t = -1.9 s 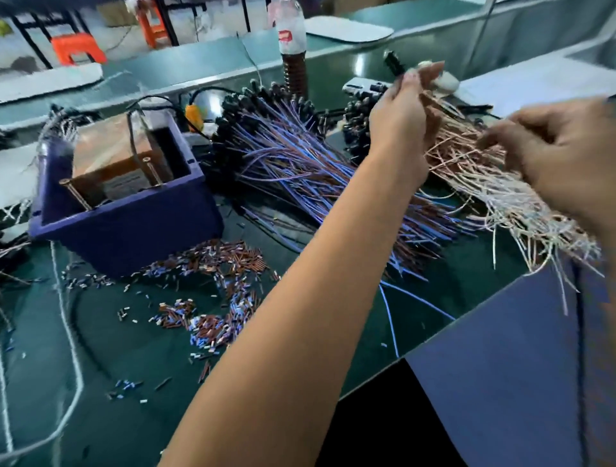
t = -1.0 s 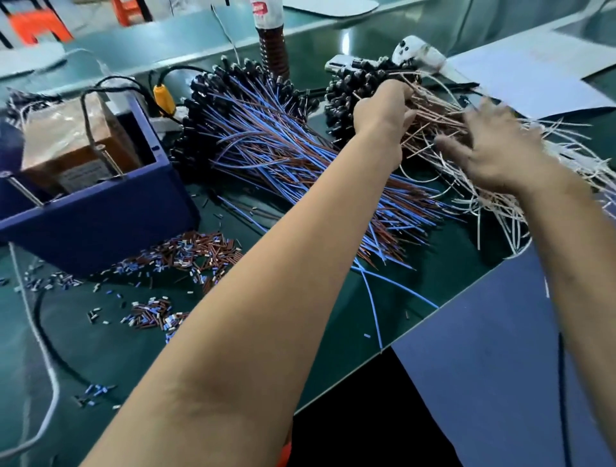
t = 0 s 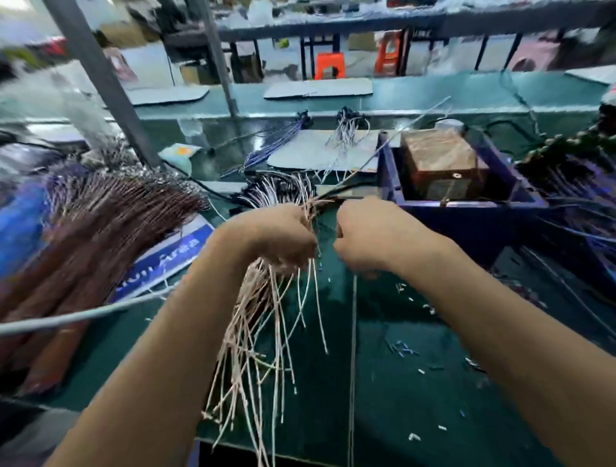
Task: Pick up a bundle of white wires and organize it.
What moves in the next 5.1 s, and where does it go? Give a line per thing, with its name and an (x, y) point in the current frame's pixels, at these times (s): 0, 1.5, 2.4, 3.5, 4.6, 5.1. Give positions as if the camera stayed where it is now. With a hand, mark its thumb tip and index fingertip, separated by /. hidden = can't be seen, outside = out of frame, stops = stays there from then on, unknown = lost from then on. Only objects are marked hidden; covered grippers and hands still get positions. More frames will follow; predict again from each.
small bulb with white and brown wires: hidden (343, 234) (507, 229) (477, 248) (463, 247) (476, 263)
left hand: (302, 247)/(300, 262) (332, 212)/(333, 212) (464, 241)/(467, 229) (452, 257)/(450, 265) (438, 246)/(442, 251) (462, 251)/(465, 254)
right hand: (348, 241)/(356, 242) (340, 242)/(353, 260) (471, 226)/(460, 236) (490, 225)/(474, 242) (614, 216)/(570, 240) (456, 267)/(483, 315)

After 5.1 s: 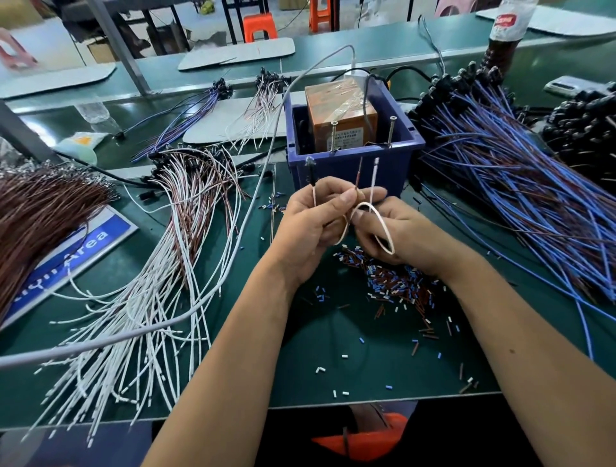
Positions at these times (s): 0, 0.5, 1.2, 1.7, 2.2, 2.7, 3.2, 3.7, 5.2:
small bulb with white and brown wires: (364, 205) (360, 201) (366, 197) (359, 195) (352, 188) (352, 189) (532, 153) outside hidden
left hand: (352, 196)/(351, 199) (356, 198)/(367, 208) (351, 189)/(357, 202) (322, 170)/(321, 168) (317, 167)/(320, 163) (312, 168)/(315, 164) (488, 140)/(494, 144) outside (461, 130)/(469, 123)
right hand: (350, 212)/(375, 252) (376, 176)/(362, 186) (366, 183)/(360, 181) (397, 159)/(399, 162) (404, 143)/(397, 148) (416, 145)/(409, 149) outside outside (462, 159)/(468, 157)

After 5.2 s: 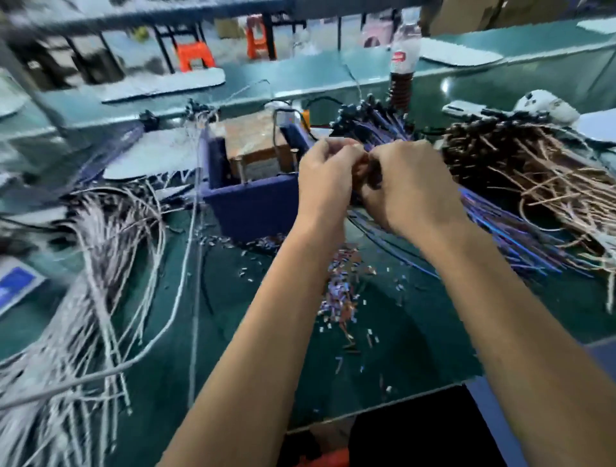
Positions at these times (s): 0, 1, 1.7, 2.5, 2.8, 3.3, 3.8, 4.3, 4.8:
small bulb with white and brown wires: hidden hidden (164, 253) (146, 202) (156, 135) (283, 221) (287, 234) (285, 216) (279, 279)
left hand: (359, 158)/(362, 152) (163, 219)/(156, 217) (146, 241)/(142, 256) (131, 142)/(146, 161) (44, 64)/(48, 88) (270, 235)/(280, 213) (274, 237)/(275, 242) (269, 229)/(266, 246) (266, 221)/(282, 231)
right hand: (363, 183)/(369, 180) (184, 220)/(189, 196) (187, 251)/(179, 256) (145, 215)/(140, 250) (195, 138)/(200, 156) (277, 209)/(286, 207) (292, 218)/(301, 226) (346, 168)/(348, 211) (378, 168)/(389, 164)

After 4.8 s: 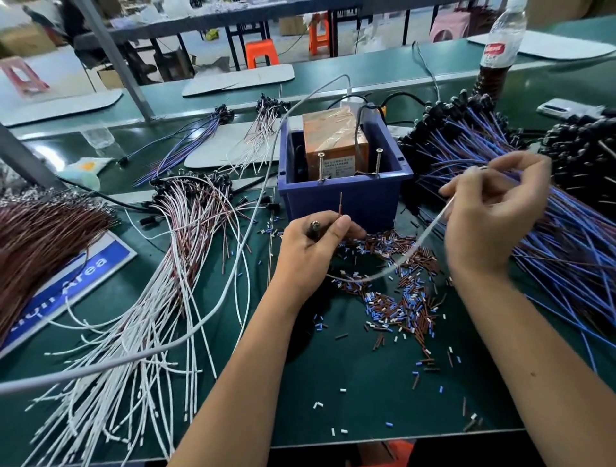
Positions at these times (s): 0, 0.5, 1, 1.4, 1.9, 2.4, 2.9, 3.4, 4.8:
small bulb with white and brown wires: (351, 280) (330, 309) (330, 303) (330, 304) (336, 278) (346, 271) (347, 264) (349, 265) outside
left hand: (342, 220)/(356, 231) (337, 211)/(348, 230) (328, 212)/(311, 236) (341, 218)/(329, 242) (327, 197)/(327, 227) (334, 191)/(346, 222) (332, 182)/(341, 207) (340, 186)/(342, 214) outside
right hand: (477, 172)/(493, 168) (346, 235)/(359, 231) (361, 208)/(343, 232) (370, 199)/(370, 218) (365, 201)/(356, 210) (360, 195)/(353, 204) (367, 179)/(367, 197) (365, 186)/(358, 199) outside

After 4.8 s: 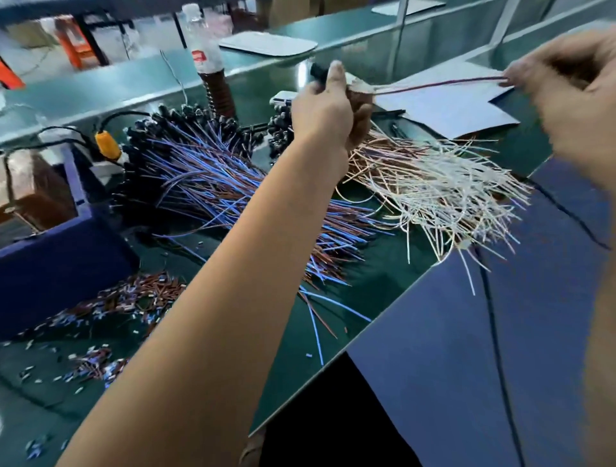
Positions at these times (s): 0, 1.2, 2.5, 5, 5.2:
left hand: (337, 74)/(348, 95) (320, 152)/(312, 148) outside outside outside
right hand: (510, 41)/(495, 61) (386, 187)/(398, 146) outside outside outside

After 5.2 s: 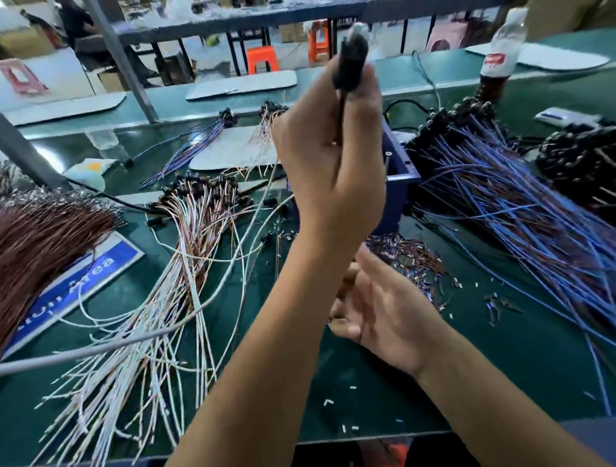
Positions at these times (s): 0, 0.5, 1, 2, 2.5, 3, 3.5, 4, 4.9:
small bulb with white and brown wires: (341, 130) (384, 222) (386, 208) (383, 231) (369, 213) (346, 326) (349, 327) (356, 299) (351, 278)
left hand: (351, 67)/(368, 113) (352, 157)/(356, 202) (352, 180)/(348, 201) (371, 233)/(370, 254) (361, 227)/(368, 246) (335, 205)/(364, 208) (364, 216)/(378, 248) (323, 205)/(357, 207) (316, 192)/(319, 197)
right hand: (348, 238)/(313, 270) (411, 204)/(402, 203) (430, 178)/(420, 181) (388, 213)/(393, 221) (452, 178)/(427, 190) (416, 203)/(419, 247) (398, 204)/(369, 202) (428, 189)/(408, 224) (399, 167)/(394, 177)

